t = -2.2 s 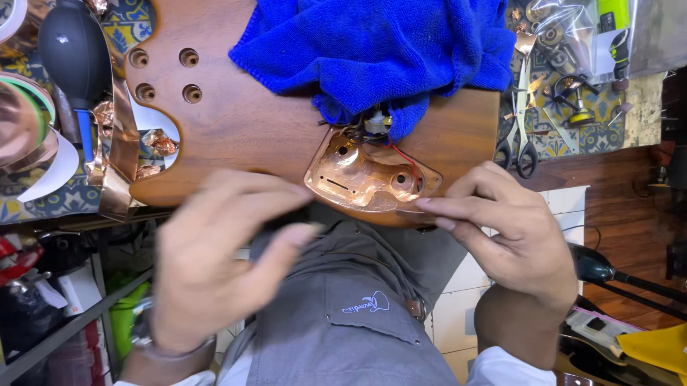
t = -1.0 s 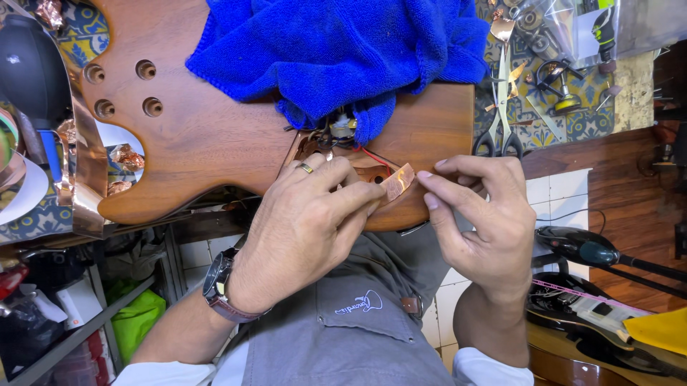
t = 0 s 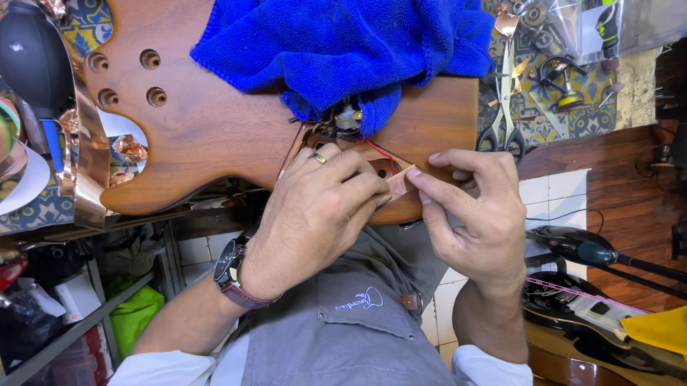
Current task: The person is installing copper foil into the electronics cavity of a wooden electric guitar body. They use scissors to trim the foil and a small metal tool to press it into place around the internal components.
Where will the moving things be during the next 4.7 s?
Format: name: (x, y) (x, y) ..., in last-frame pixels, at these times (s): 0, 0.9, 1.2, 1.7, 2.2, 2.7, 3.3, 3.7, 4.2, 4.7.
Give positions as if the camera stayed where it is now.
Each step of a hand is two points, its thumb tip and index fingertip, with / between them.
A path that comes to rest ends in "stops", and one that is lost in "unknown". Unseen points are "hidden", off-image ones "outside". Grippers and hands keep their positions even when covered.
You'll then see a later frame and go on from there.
left hand: (393, 192)/(378, 195) (370, 193)/(362, 194) (374, 186)/(356, 192) (366, 193)/(364, 197) (393, 189)/(388, 186) (392, 183)/(387, 188) (394, 187)/(390, 184) (394, 185)/(390, 181) (397, 184)/(387, 192) (402, 179)/(380, 202)
right hand: (427, 181)/(411, 174) (432, 190)/(408, 184) (428, 199)/(399, 195) (421, 199)/(398, 192) (426, 205)/(402, 194) (432, 207)/(407, 196) (436, 209)/(410, 198) (512, 193)/(503, 178) (470, 190)/(458, 183) (446, 191)/(431, 182)

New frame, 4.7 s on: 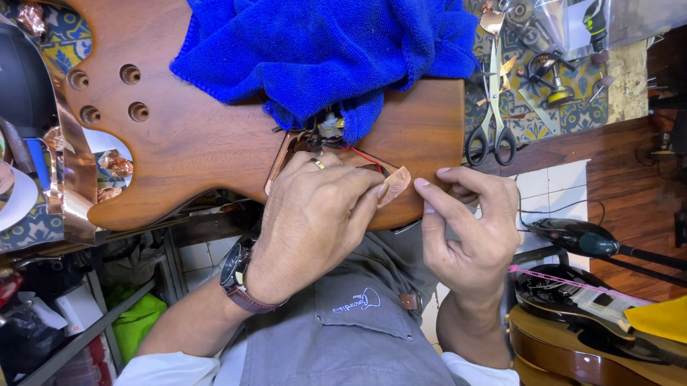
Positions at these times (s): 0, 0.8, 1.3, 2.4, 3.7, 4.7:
small copper foil strip: (393, 187) (391, 187) (390, 187) (391, 188) (389, 231) (360, 233)
black-handled scissors: (493, 107) (493, 107) (493, 107) (493, 107) (493, 107) (508, 161)
left hand: (388, 184)/(367, 208) (381, 186)/(367, 205) (388, 186)/(372, 199) (392, 184)/(363, 204) (404, 238)/(406, 234) (390, 240)/(372, 239)
right hand: (435, 193)/(418, 185) (435, 183)/(414, 175) (415, 158)/(413, 156) (402, 161)/(410, 157) (430, 220)/(435, 225) (506, 198)/(515, 159)

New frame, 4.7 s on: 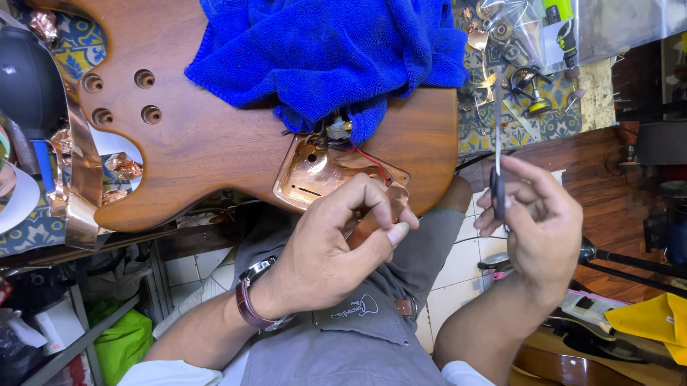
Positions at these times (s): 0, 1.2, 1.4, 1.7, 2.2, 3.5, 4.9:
small copper foil strip: (370, 223) (411, 217) (412, 217) (410, 218) (409, 220) (404, 227) (381, 234)
black-handled scissors: (498, 161) (425, 241) (425, 240) (423, 240) (422, 242) (422, 248) (438, 257)
left hand: (398, 229)/(383, 228) (405, 210)/(399, 200) (405, 211)/(401, 202) (403, 212)/(404, 205) (403, 216)/(405, 207) (401, 219)/(407, 217) (399, 250)/(400, 229)
right hand: (497, 196)/(503, 161) (418, 308)/(404, 246) (419, 308)/(404, 247) (417, 306)/(403, 249) (411, 303)/(402, 253) (412, 309)/(402, 258) (423, 316)/(415, 247)

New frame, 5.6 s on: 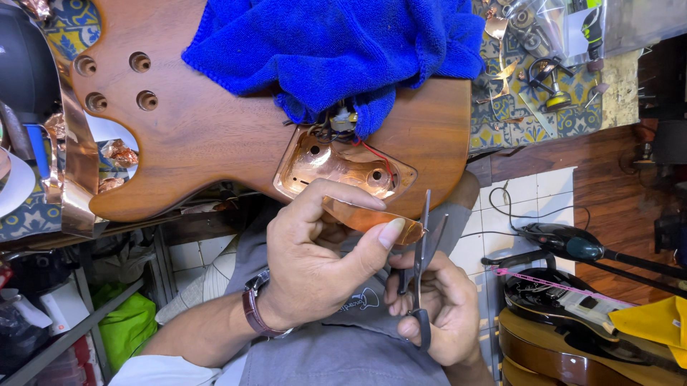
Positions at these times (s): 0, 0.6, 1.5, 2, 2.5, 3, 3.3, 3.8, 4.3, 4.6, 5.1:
left hand: (393, 226)/(374, 207) (396, 233)/(377, 214) (395, 240)/(379, 221) (391, 235)/(375, 218) stops
right hand: (401, 323)/(397, 266) (408, 332)/(390, 269) (406, 332)/(388, 273) (393, 324)/(387, 269) (400, 332)/(384, 280) (396, 328)/(385, 277) (391, 326)/(387, 276) (392, 330)/(385, 279) stops

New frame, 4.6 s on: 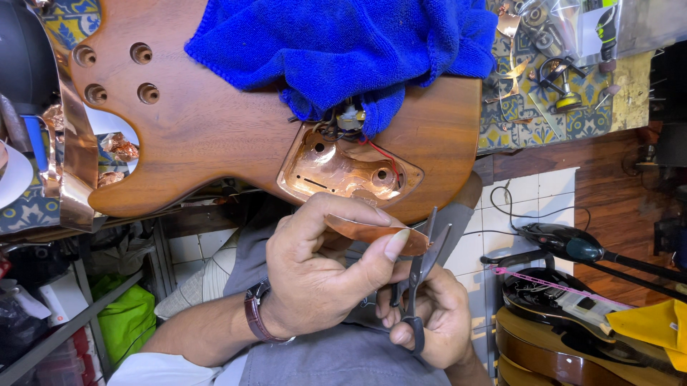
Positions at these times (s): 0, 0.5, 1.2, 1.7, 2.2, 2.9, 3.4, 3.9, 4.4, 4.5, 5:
small copper foil strip: (376, 234) (376, 233) (379, 231) (370, 223) (373, 221) (382, 223) (386, 229) (401, 234) (411, 251) (412, 251) (451, 250)
black-handled scissors: (415, 276) (413, 275) (417, 274) (522, 184) (506, 105) stops
left hand: (399, 239)/(382, 221) (399, 239)/(381, 222) (399, 234)/(384, 220) (392, 226)/(379, 211) (392, 224)/(379, 209) (401, 229)/(387, 212) (403, 235)/(384, 222) (410, 251)/(400, 231) (412, 260)/(408, 265) (403, 263)/(407, 255) (404, 256)/(405, 253)
right hand: (395, 331)/(390, 283) (392, 329)/(388, 283) (401, 333)/(390, 285) (495, 188)/(543, 192) (505, 141)/(513, 135) (432, 229)/(416, 231) (425, 238)/(411, 247) (426, 254)/(426, 254) (416, 263)/(420, 247) (421, 257)/(422, 247) (438, 292)/(426, 239)

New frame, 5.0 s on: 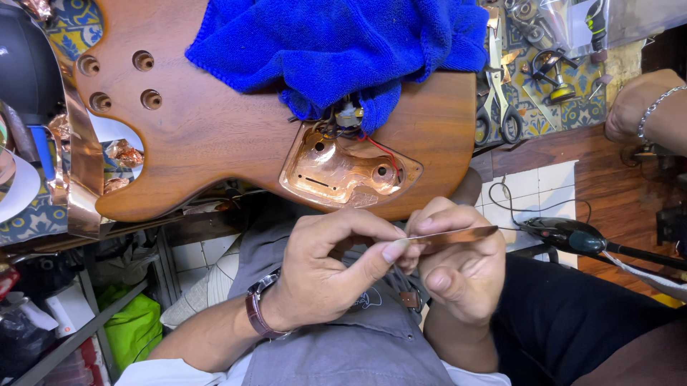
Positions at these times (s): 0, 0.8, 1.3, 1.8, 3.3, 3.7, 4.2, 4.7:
small copper foil strip: (449, 237) (476, 244) (480, 244) (480, 250) (424, 266) (438, 276) (414, 267) (395, 235)
white backing paper strip: hidden hidden hidden hidden (414, 278) (338, 273) (186, 228) (25, 180)
left hand: (403, 245)/(404, 242) (406, 261)/(414, 253) (407, 262)/(416, 258) (406, 265)/(416, 261) (383, 289)/(390, 288) (293, 300)/(291, 307) (185, 245)/(191, 252) (398, 304)/(403, 259)
right hand: (437, 278)/(425, 228) (427, 242)/(436, 241) (428, 246)/(434, 244) (428, 251)/(433, 247) (472, 262)/(462, 260) (495, 244)/(482, 251) (467, 264)/(456, 262) (409, 282)/(414, 266)

